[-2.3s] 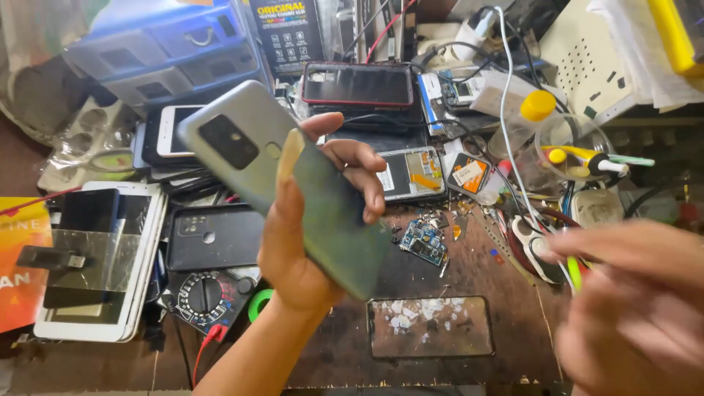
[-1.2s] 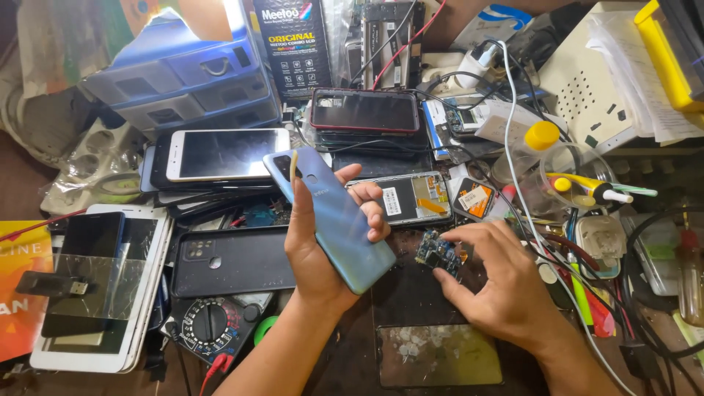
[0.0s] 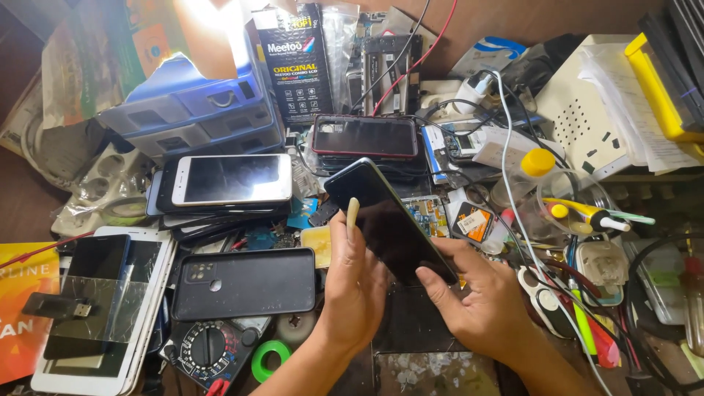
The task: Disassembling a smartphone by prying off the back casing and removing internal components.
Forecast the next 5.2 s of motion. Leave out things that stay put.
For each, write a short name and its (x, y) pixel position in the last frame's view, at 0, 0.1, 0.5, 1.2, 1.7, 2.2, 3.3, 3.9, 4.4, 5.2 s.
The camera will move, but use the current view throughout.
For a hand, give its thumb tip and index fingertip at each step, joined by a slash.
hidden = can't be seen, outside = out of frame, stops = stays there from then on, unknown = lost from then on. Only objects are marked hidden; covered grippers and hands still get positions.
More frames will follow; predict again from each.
light blue smartphone: (391, 223) (401, 217) (462, 238) (450, 276) (402, 258) (402, 247) (373, 227) (376, 228) (384, 261) (395, 280)
black and white folding magnifier loupe: (547, 301) (547, 301) (547, 301) (547, 301) (547, 301) (547, 301) (547, 301) (557, 304) (567, 269) (447, 195)
left hand: (354, 229)/(360, 212) (347, 229)/(356, 194) (418, 246)/(377, 195) (438, 308)/(449, 234) (413, 248)/(398, 213) (395, 238)/(382, 207) (370, 218)/(365, 205) (369, 220)/(366, 208) (401, 245)/(407, 211) (396, 293)/(447, 258)
right hand: (425, 273)/(429, 245) (442, 264)/(444, 237) (523, 228)/(511, 213) (477, 252)/(458, 243) (464, 276)/(445, 241) (451, 287)/(437, 242) (639, 290)/(643, 283) (552, 337)/(562, 296) (594, 290)/(603, 266) (470, 218)/(479, 206)

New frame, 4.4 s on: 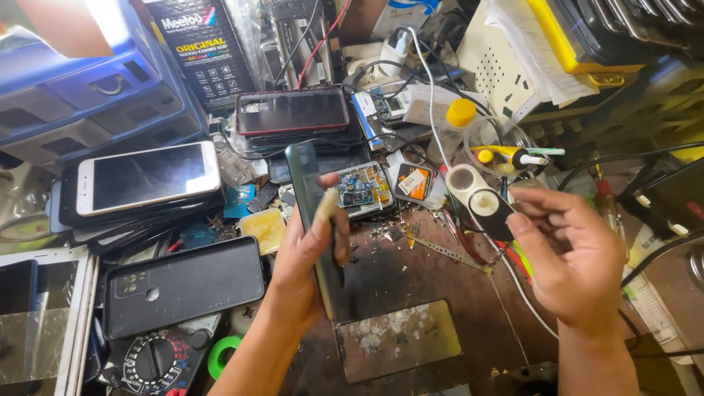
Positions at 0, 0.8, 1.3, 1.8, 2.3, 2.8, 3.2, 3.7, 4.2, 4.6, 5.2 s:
light blue smartphone: (317, 229) (323, 243) (331, 246) (325, 239) (344, 244) (340, 253) (322, 244) (344, 242) (329, 237) (324, 237) (318, 207)
black and white folding magnifier loupe: (483, 202) (369, 153) (380, 172) (381, 175) (379, 187) (417, 194) (405, 208) (408, 220) (398, 215) (400, 224) (404, 239)
left hand: (328, 208)/(336, 175) (319, 253)/(376, 214) (329, 264)/(381, 228) (343, 259)/(371, 204) (375, 288)/(388, 217) (369, 286)/(397, 217) (330, 262)/(373, 203) (368, 273)/(383, 205) (335, 260)/(373, 187) (307, 248)/(358, 183) (321, 196)/(311, 191)
right hand: (514, 219)/(518, 196) (396, 172)/(404, 160) (402, 189)/(390, 178) (384, 204)/(383, 177) (396, 199)/(389, 196) (456, 171)/(451, 174) (399, 199)/(402, 186) (395, 200)/(409, 181) (384, 219)/(396, 191) (400, 192)/(402, 189) (377, 241)/(377, 240)

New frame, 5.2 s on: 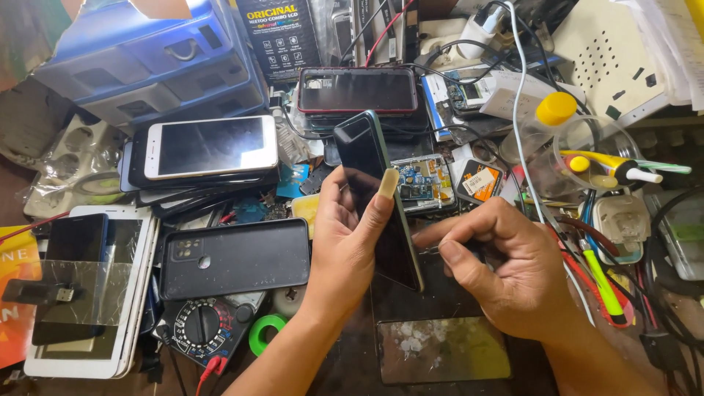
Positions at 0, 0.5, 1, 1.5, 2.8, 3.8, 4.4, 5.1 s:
light blue smartphone: (380, 200) (379, 201) (381, 195) (377, 202) (375, 197) (392, 208) (399, 207) (400, 211)
black and white folding magnifier loupe: (480, 253) (476, 251) (476, 246) (477, 246) (666, 265) (612, 262) stops
left hand: (386, 190)/(373, 182) (392, 199)/(352, 164) (401, 203)/(361, 161) (387, 196)/(350, 169) (382, 195)/(349, 170) (410, 211)/(366, 170) (417, 214)/(377, 173) (419, 220)/(376, 179)
right hand: (444, 249)/(442, 246) (440, 245)/(445, 242) (444, 238)/(447, 235) (444, 235)/(449, 233) (625, 239)/(631, 239) (462, 262)/(457, 221) (440, 260)/(429, 232) (442, 259)/(430, 244)

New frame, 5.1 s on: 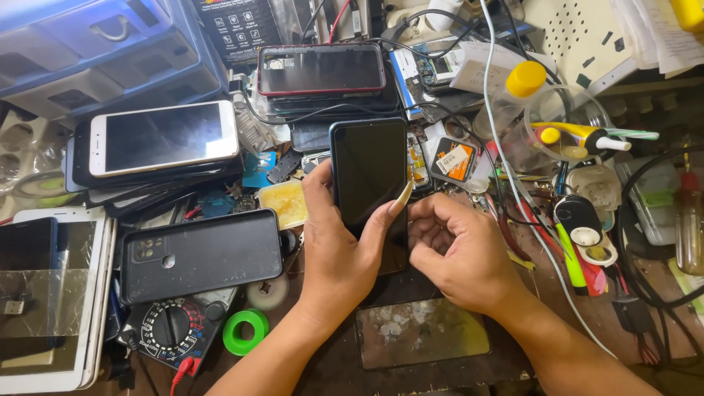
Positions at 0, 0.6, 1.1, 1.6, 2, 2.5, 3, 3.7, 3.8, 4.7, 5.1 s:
light blue smartphone: (371, 196) (376, 195) (364, 195) (369, 197) (362, 194) (398, 232) (498, 324) (449, 298) (431, 283) (374, 205) (371, 217)
SIM card tray: hidden hidden (415, 229) (414, 234) (414, 236) (337, 242) (244, 249) (234, 252) stops
left hand: (390, 204)/(342, 162) (394, 205)/(347, 161) (384, 195)/(344, 161) (388, 198)/(348, 163) (379, 191)/(340, 159) (414, 246)/(363, 177) outside/(467, 268) (439, 345)/(428, 231) (427, 313)/(411, 217) (386, 201)/(354, 173) (398, 206)/(359, 167)
right hand: (418, 242)/(405, 227) (425, 248)/(411, 228) (426, 234)/(414, 217) (417, 241)/(414, 231) (424, 233)/(409, 226) (429, 240)/(431, 206) (244, 243)/(240, 242) (225, 234)/(222, 227) (280, 195)/(267, 194) (404, 281)/(401, 213) (410, 285)/(396, 223)

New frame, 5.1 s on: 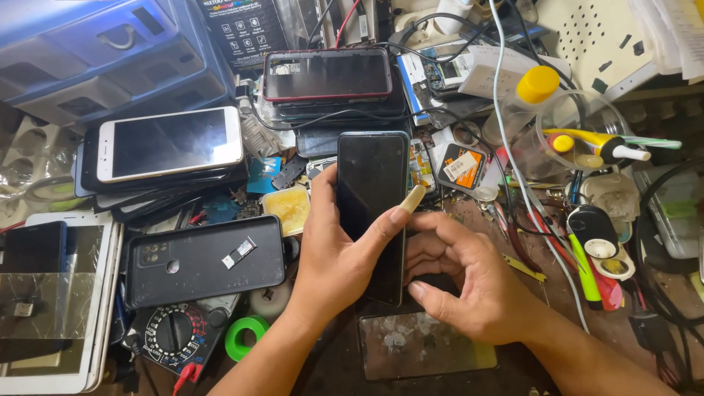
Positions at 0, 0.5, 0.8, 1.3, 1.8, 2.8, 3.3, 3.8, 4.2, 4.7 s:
light blue smartphone: (372, 218) (380, 221) (381, 222) (379, 220) (381, 222) (381, 226) (387, 227) (364, 217) (368, 218) (375, 222)
left hand: (399, 208)/(361, 167) (409, 219)/(363, 172) (409, 220)/(363, 172) (408, 219)/(360, 170) (409, 218)/(363, 177) (408, 221)/(364, 184) (412, 227)/(368, 189) (388, 205)/(355, 179) (392, 207)/(355, 181) (398, 212)/(359, 181)
right hand: (411, 287)/(397, 225) (407, 289)/(403, 240) (406, 290)/(402, 240) (408, 287)/(403, 239) (408, 287)/(404, 240) (416, 279)/(412, 249) (421, 273)/(414, 250) (407, 290)/(394, 249) (404, 292)/(397, 251) (404, 296)/(402, 259)

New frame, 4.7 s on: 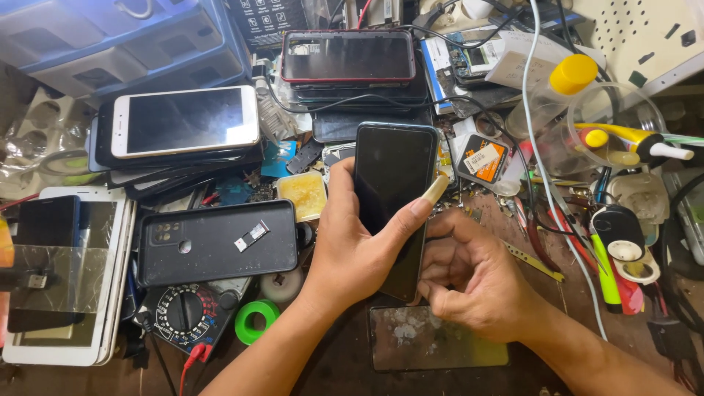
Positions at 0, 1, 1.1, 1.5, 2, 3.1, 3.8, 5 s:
light blue smartphone: (393, 211) (396, 214) (396, 214) (397, 215) (399, 217) (408, 222) (418, 233) (387, 223)
left hand: (420, 201)/(379, 168) (424, 207)/(387, 171) (424, 208)/(387, 170) (425, 208)/(388, 172) (426, 210)/(388, 177) (436, 226)/(390, 185) (435, 224)/(398, 199) (402, 189)/(383, 178)
right hand: (418, 288)/(419, 251) (418, 283)/(424, 255) (417, 283)/(426, 255) (421, 273)/(425, 253) (432, 274)/(425, 260) (446, 261)/(438, 250) (449, 248)/(458, 157) (465, 76)/(466, 30)

